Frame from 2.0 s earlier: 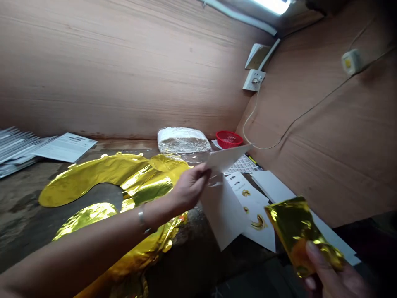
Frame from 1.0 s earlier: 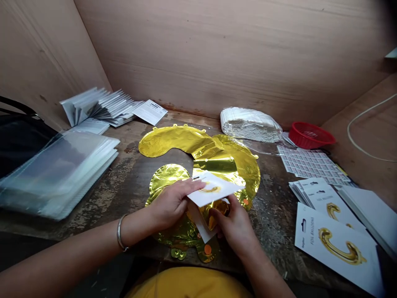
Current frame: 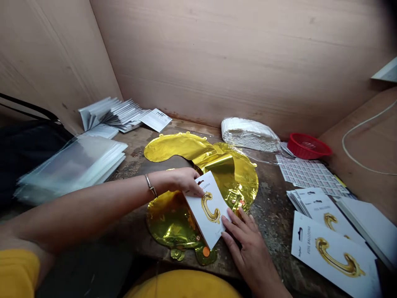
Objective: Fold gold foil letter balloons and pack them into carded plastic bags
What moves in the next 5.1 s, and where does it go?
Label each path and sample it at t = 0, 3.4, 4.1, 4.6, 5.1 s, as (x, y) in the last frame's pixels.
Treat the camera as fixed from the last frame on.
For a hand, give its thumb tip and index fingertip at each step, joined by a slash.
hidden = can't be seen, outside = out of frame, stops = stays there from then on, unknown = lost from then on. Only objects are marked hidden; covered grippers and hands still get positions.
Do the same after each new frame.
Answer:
white folded packaging card: (208, 208) hidden hidden (259, 279) (261, 270)
clear plastic bag: hidden (58, 160) (219, 206) (217, 190) (218, 189)
left hand: (206, 196)/(204, 192) (48, 140)/(57, 148) (217, 220)/(216, 216) (220, 216)/(213, 220) (220, 214)/(216, 214)

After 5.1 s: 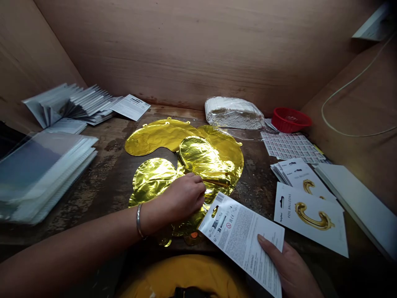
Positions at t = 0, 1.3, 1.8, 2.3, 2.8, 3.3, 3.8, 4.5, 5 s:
white folded packaging card: (245, 240) (239, 228) (227, 212) (216, 206) (222, 198) (221, 196) (211, 195) (206, 193) (189, 221)
clear plastic bag: (202, 172) (198, 177) (195, 176) (189, 172) (184, 167) (183, 164) (179, 161) (178, 162) (189, 165)
left hand: (204, 196)/(201, 197) (200, 200)/(195, 203) (193, 203)/(199, 197) (184, 207)/(189, 193) (170, 187)/(166, 180) (188, 199)/(189, 191) (197, 209)/(196, 192) (195, 192)/(197, 185) (185, 208)/(186, 191)
right hand: (254, 234)/(246, 233) (247, 223)/(242, 219) (235, 209)/(231, 207) (225, 201)/(222, 199) (231, 198)/(225, 195) (225, 199)/(224, 199) (222, 193)/(220, 189) (214, 200)/(209, 192) (218, 209)/(212, 201)

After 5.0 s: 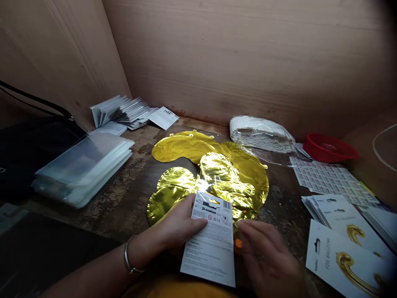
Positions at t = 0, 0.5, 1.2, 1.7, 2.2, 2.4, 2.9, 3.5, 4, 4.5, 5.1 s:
left hand: (207, 224)/(209, 207) (204, 217)/(208, 212) (204, 216)/(203, 214) (203, 215)/(207, 214) (204, 216)/(208, 211) (204, 215)/(208, 209) (207, 222)/(208, 222) (220, 262)/(211, 208) (219, 262)/(211, 207) (218, 263)/(210, 209) (213, 264)/(215, 217)
right hand: (242, 235)/(237, 225) (223, 230)/(215, 222) (217, 240)/(215, 216) (201, 241)/(208, 208) (206, 237)/(211, 208) (206, 236)/(210, 209) (219, 231)/(214, 216) (218, 230)/(213, 215) (218, 229)/(213, 213) (217, 228)/(214, 209) (212, 230)/(210, 206)

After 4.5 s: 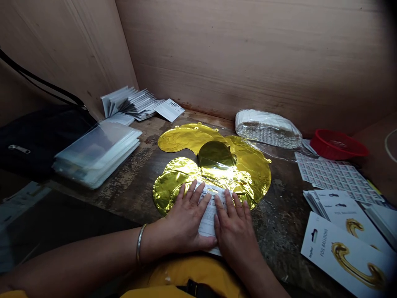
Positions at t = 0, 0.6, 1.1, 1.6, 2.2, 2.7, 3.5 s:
white folded packaging card: (210, 218) (208, 218) (215, 223) (210, 221) (210, 221) (215, 222) (218, 222)
left hand: (217, 242)/(212, 196) (213, 243)/(216, 203) (213, 247)/(214, 206) (212, 242)/(212, 203) (212, 241)/(210, 207) (209, 239)/(210, 207) (208, 222)/(199, 185)
right hand: (218, 213)/(215, 197) (213, 215)/(212, 194) (237, 216)/(232, 212) (221, 223)/(215, 206) (219, 232)/(214, 208) (279, 248)/(270, 240) (233, 203)/(227, 201)

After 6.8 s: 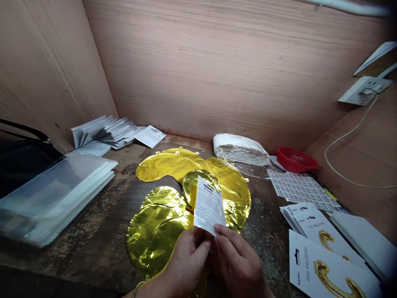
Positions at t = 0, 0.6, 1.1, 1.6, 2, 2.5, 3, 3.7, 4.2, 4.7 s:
white folded packaging card: (209, 208) (214, 209) (241, 204) (209, 217) (206, 211) (206, 214) (205, 216) (208, 217) (207, 206) (203, 202)
clear plastic bag: (209, 205) (214, 209) (241, 206) (209, 217) (206, 211) (206, 215) (205, 218) (209, 221) (208, 210) (205, 207)
white straw: hidden hidden hidden hidden hidden hidden (251, 196) (257, 266) (259, 259) (236, 235)
left hand: (219, 241)/(225, 235) (216, 241)/(218, 232) (196, 240)/(206, 218) (197, 213)/(205, 203) (203, 232)/(208, 226) (205, 251)/(211, 228) (207, 251)/(212, 229) (219, 254)/(215, 242) (215, 227)/(208, 232) (215, 228)/(209, 229)
right hand: (219, 242)/(210, 237) (222, 242)/(233, 226) (245, 213)/(241, 207) (239, 187)/(237, 190) (236, 141)/(238, 142) (234, 138)/(234, 139) (265, 205)/(268, 206) (281, 297)/(281, 293) (287, 297)/(289, 294) (244, 249)/(241, 259)

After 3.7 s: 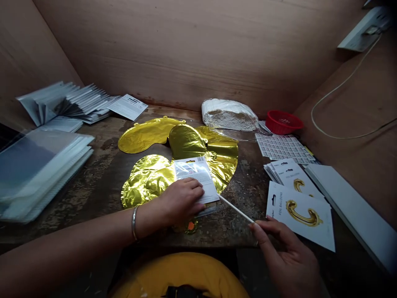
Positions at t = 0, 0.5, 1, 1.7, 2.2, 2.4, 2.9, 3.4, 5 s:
white folded packaging card: (195, 179) (193, 170) (190, 167) (193, 176) (193, 178) (191, 175) (188, 175) (186, 176) hidden
clear plastic bag: (196, 182) (195, 173) (192, 171) (193, 180) (193, 181) (191, 179) (188, 179) (187, 179) hidden
white straw: (238, 210) (240, 204) (220, 190) hidden hidden hidden hidden hidden hidden
left hand: (206, 206)/(203, 198) (202, 186)/(196, 191) (202, 187)/(197, 189) (197, 182)/(200, 162) (196, 184)/(202, 164) (196, 184)/(202, 166) (176, 203)/(185, 198) (167, 215)/(177, 208) unknown
right hand: (256, 228)/(256, 225) (260, 226)/(262, 224) (227, 199)/(225, 207) (216, 187)/(215, 190) (213, 188)/(216, 193) (211, 187)/(215, 194) (212, 206)/(202, 197) (184, 212)/(178, 212) unknown

